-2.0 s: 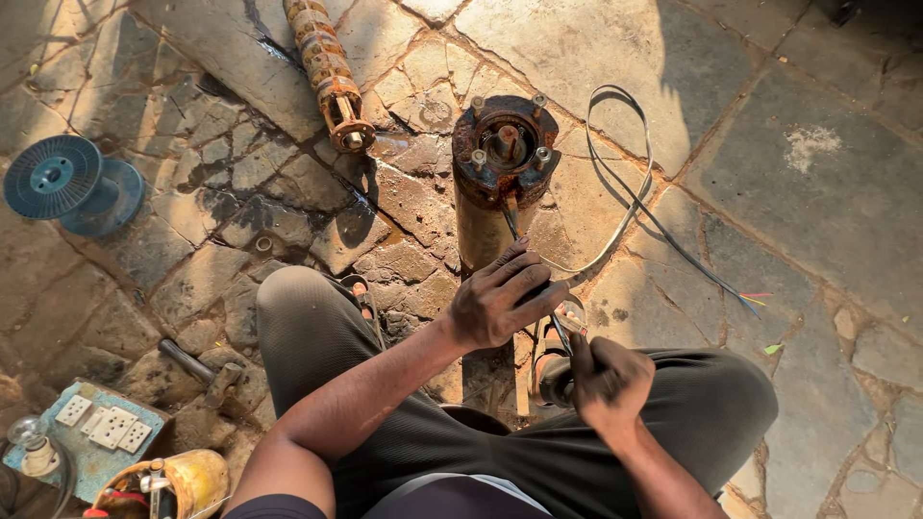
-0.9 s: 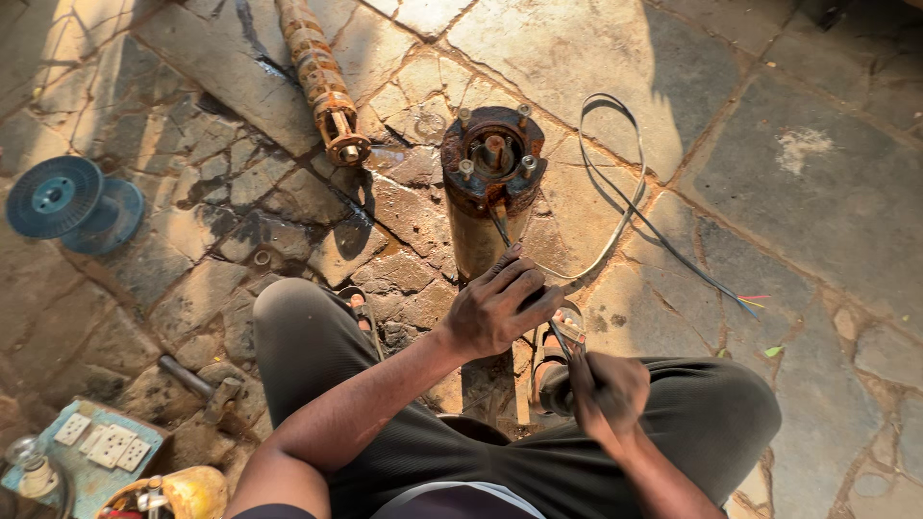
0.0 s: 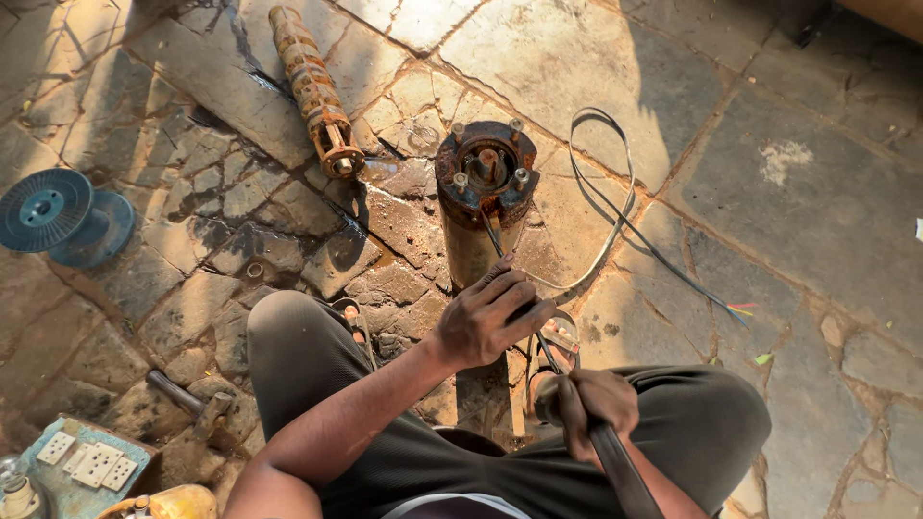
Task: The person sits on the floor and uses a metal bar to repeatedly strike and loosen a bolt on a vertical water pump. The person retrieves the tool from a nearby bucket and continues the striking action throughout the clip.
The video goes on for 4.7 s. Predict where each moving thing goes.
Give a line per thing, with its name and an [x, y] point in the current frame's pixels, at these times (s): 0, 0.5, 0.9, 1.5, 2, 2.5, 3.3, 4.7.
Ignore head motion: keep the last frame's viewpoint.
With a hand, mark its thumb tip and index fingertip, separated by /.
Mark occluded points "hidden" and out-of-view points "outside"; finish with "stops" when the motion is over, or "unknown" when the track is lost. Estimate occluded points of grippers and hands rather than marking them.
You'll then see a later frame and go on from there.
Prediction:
flat metal bar: [613, 458] [562, 379] [597, 402] [557, 354] [598, 417] [653, 400] [630, 348] [614, 460]
thin metal chisel rod: [522, 301] [517, 291] [531, 288] [520, 289] [525, 297] [555, 285] [554, 268] [526, 309]
left hand: [535, 317]/[551, 302] [529, 313]/[556, 298] [536, 311]/[566, 299] [534, 319]/[555, 307] [537, 309]/[573, 300] [585, 303]/[590, 288] [589, 282]/[582, 268] [561, 330]/[545, 307]
right hand: [566, 374]/[570, 392] [549, 363]/[559, 385] [558, 349]/[561, 362] [545, 352]/[557, 371] [559, 356]/[562, 372] [587, 347]/[578, 365] [599, 333]/[600, 343] [575, 373]/[589, 403]

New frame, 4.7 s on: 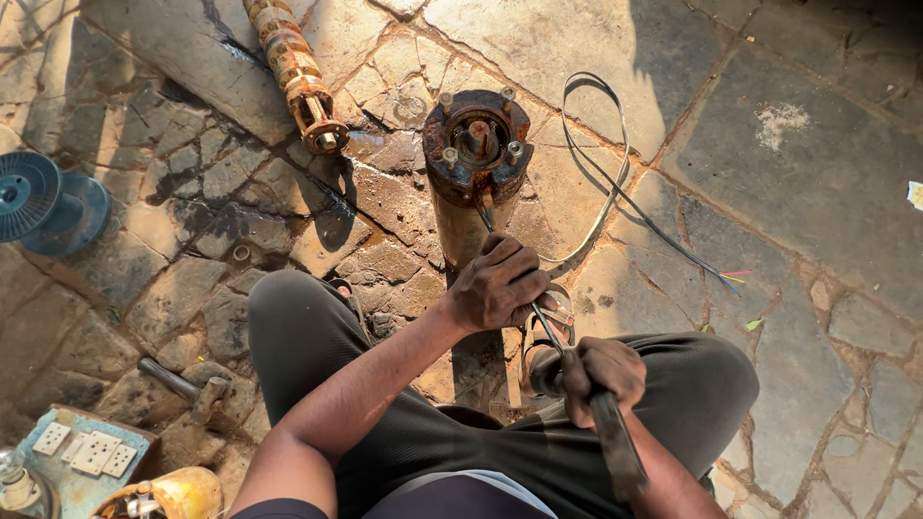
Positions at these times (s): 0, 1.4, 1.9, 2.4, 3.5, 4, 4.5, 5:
flat metal bar: [611, 432] [595, 281] [518, 239] [555, 351] [514, 372] [497, 366] [501, 333] [518, 427]
thin metal chisel rod: [522, 285] [502, 294] [508, 286] [499, 277] [499, 273] [498, 273] [511, 269] [495, 278]
left hand: [558, 305]/[541, 283] [539, 321]/[521, 303] [546, 324]/[527, 296] [540, 302]/[515, 291] [539, 294]/[511, 291] [538, 288]/[517, 292] [549, 279]/[524, 285] [528, 302]/[517, 297]
right hand: [572, 348]/[586, 378] [555, 281]/[540, 280] [463, 282]/[461, 278] [539, 335]/[536, 343] [513, 348]/[525, 374] [508, 351]/[518, 369] [505, 345]/[516, 365] [506, 355]/[519, 386]

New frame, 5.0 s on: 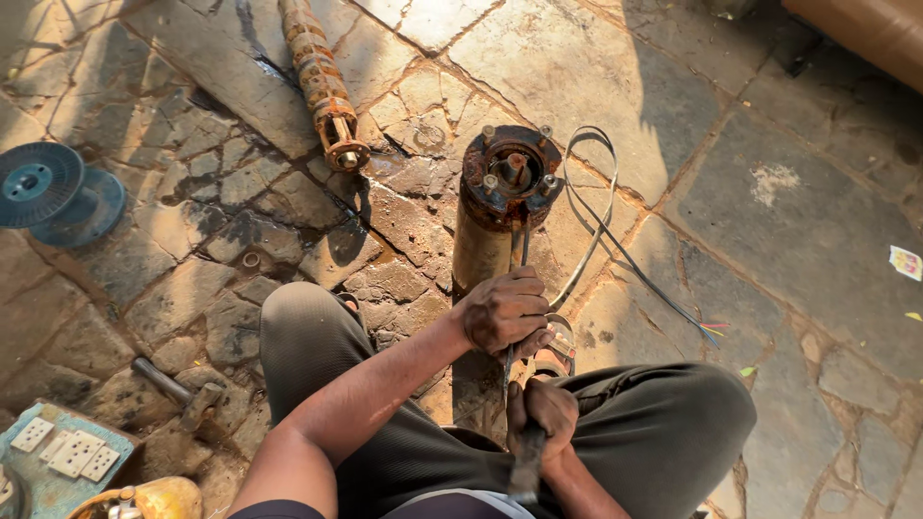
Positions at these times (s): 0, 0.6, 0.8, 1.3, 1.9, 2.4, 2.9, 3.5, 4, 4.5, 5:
flat metal bar: [529, 454] [504, 436] [497, 480] [516, 406] [494, 423] [490, 429] [470, 471] [453, 475] [508, 398] [587, 310] [435, 177]
thin metal chisel rod: [516, 306] [510, 305] [509, 304] [510, 307] [502, 296] [500, 305] [501, 299] [498, 294] [503, 288] [454, 194] [438, 183]
left hand: [548, 331]/[536, 325] [542, 328]/[524, 325] [539, 327]/[522, 324] [537, 330]/[518, 325] [526, 323]/[503, 316] [525, 334]/[510, 328] [526, 328]/[513, 324] [528, 319]/[511, 313] [534, 317]/[513, 310] [428, 178]/[450, 220] [450, 172]/[460, 155]
right hand: [520, 381]/[532, 413] [507, 392]/[516, 406] [510, 388]/[515, 415] [511, 378]/[525, 403] [506, 367]/[523, 394] [506, 386]/[523, 408] [501, 394]/[516, 428] [493, 391]/[504, 415] [521, 383]/[535, 387] [587, 341]/[604, 345] [456, 208]/[439, 152]

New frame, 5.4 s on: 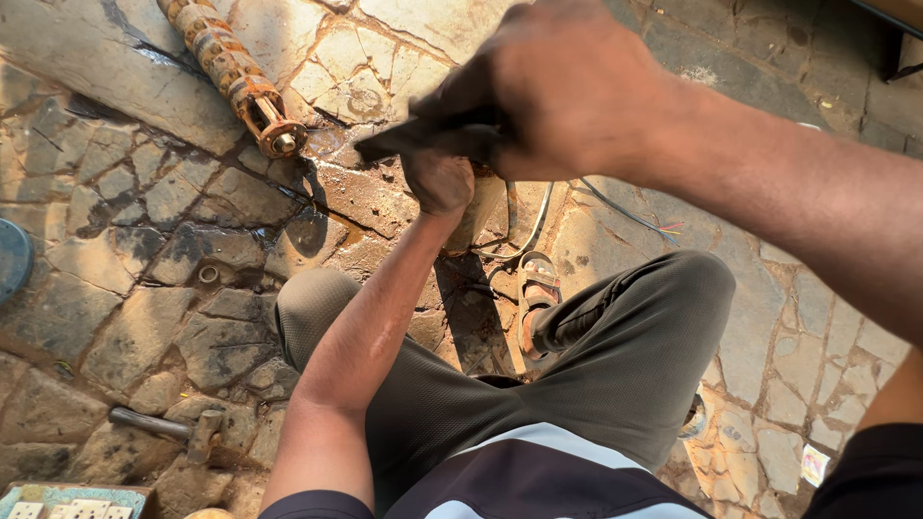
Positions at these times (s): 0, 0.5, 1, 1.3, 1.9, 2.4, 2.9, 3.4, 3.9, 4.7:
flat metal bar: [433, 136] [361, 98] [395, 16] [396, 70] [433, 73] [540, 37] [560, 44] [574, 56] [562, 193] [615, 95]
thin metal chisel rod: [410, 140] [422, 139] [424, 124] [420, 134] [433, 124] [470, 97] [460, 78] [450, 57] [440, 36] [472, 185]
flat power cable: [547, 199] [547, 199] [547, 199] [547, 199] [547, 199] [547, 199] [547, 199] [547, 199] [547, 199] [564, 131]
left hand: [407, 124]/[429, 105] [427, 123]/[439, 121] [429, 91]/[438, 136] [429, 109]/[440, 137] [441, 96]/[449, 125] [485, 88]/[485, 129] [513, 77]/[504, 118] [501, 76]/[501, 101] [465, 0]/[453, 58] [504, 181]/[493, 198]
right hand: [458, 152]/[412, 112] [428, 127]/[392, 84] [464, 64]/[443, 6] [436, 109]/[404, 59] [471, 101]/[444, 55] [551, 72]/[564, 35] [585, 78]/[596, 43] [604, 86]/[609, 58] [565, 183]/[541, 213] [539, 158]/[573, 146]

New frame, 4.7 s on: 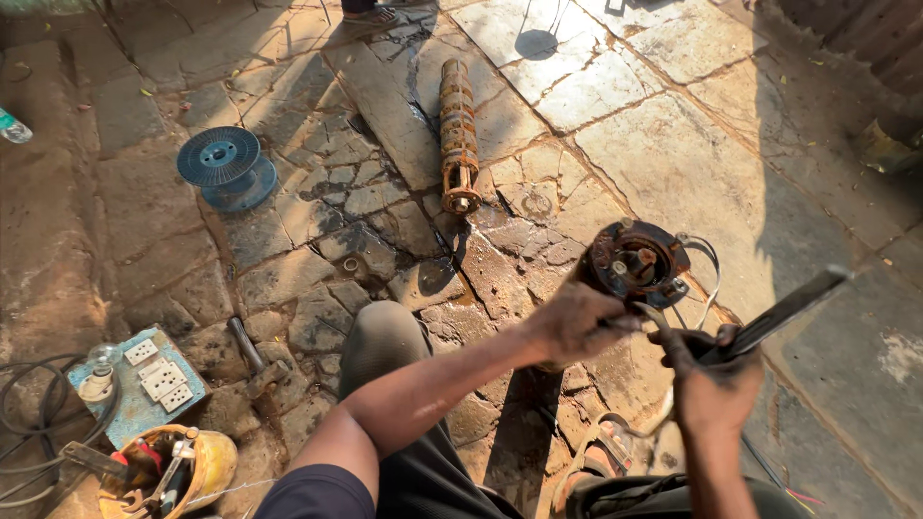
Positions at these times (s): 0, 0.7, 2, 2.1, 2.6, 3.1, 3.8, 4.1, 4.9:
flat metal bar: [776, 317] [682, 197] [775, 312] [813, 311] outside outside outside outside outside
thin metal chisel rod: [594, 320] [558, 267] [595, 292] [600, 310] [628, 413] [626, 405] [638, 410] [638, 411] [613, 394]
left hand: [624, 332]/[607, 342] [579, 249]/[584, 287] [612, 285]/[589, 311] [629, 308]/[600, 329] [665, 449]/[637, 432] [668, 432]/[640, 422] [684, 432]/[644, 427] [681, 428]/[648, 424] [641, 424]/[618, 416]
right hand: [670, 332]/[710, 340] [666, 244]/[669, 226] [709, 308]/[736, 325] [744, 318]/[745, 322] [670, 492]/[661, 517] [618, 485]/outside [638, 487]/outside [647, 487]/[639, 517] [664, 475]/[648, 505]

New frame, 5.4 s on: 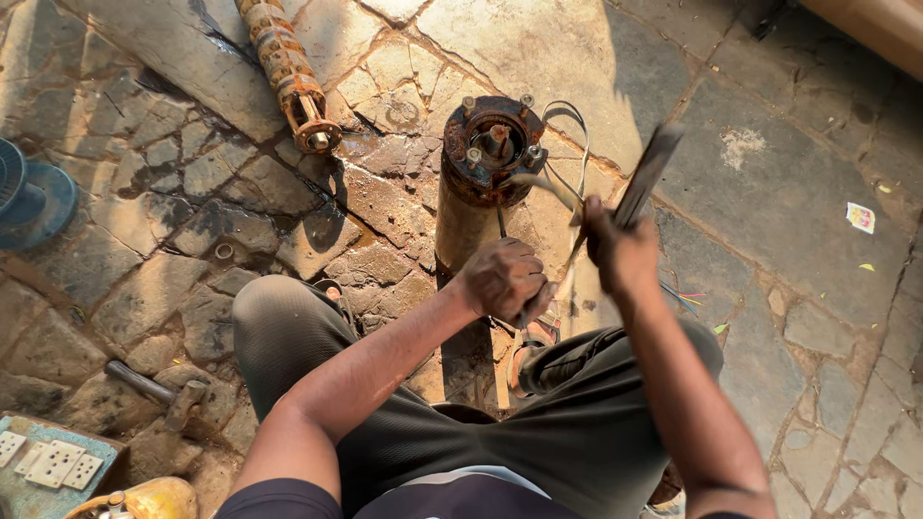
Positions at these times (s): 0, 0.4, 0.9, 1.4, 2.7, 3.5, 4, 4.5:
flat metal bar: [643, 180] [621, 125] [600, 135] [564, 218] [522, 247] [507, 257] stops
thin metal chisel rod: [512, 274] [507, 287] [502, 295] [484, 288] [494, 277] [493, 280] [448, 251] [451, 211]
flat power cable: [583, 187] [590, 223] [595, 254] [594, 214] stops
left hand: [551, 287]/[526, 294] [534, 306]/[521, 301] [531, 302]/[522, 296] [514, 295]/[498, 298] [520, 278]/[507, 285] [520, 288]/[496, 287] [486, 237]/[479, 257] [480, 206]/[459, 230]
right hand: [593, 202]/[578, 228] [579, 152]/[571, 182] [561, 178]/[566, 202] [553, 249]/[562, 264] [508, 269]/[511, 288] [489, 291]/[484, 299] [489, 270]/[497, 293] [484, 267]/[481, 290]

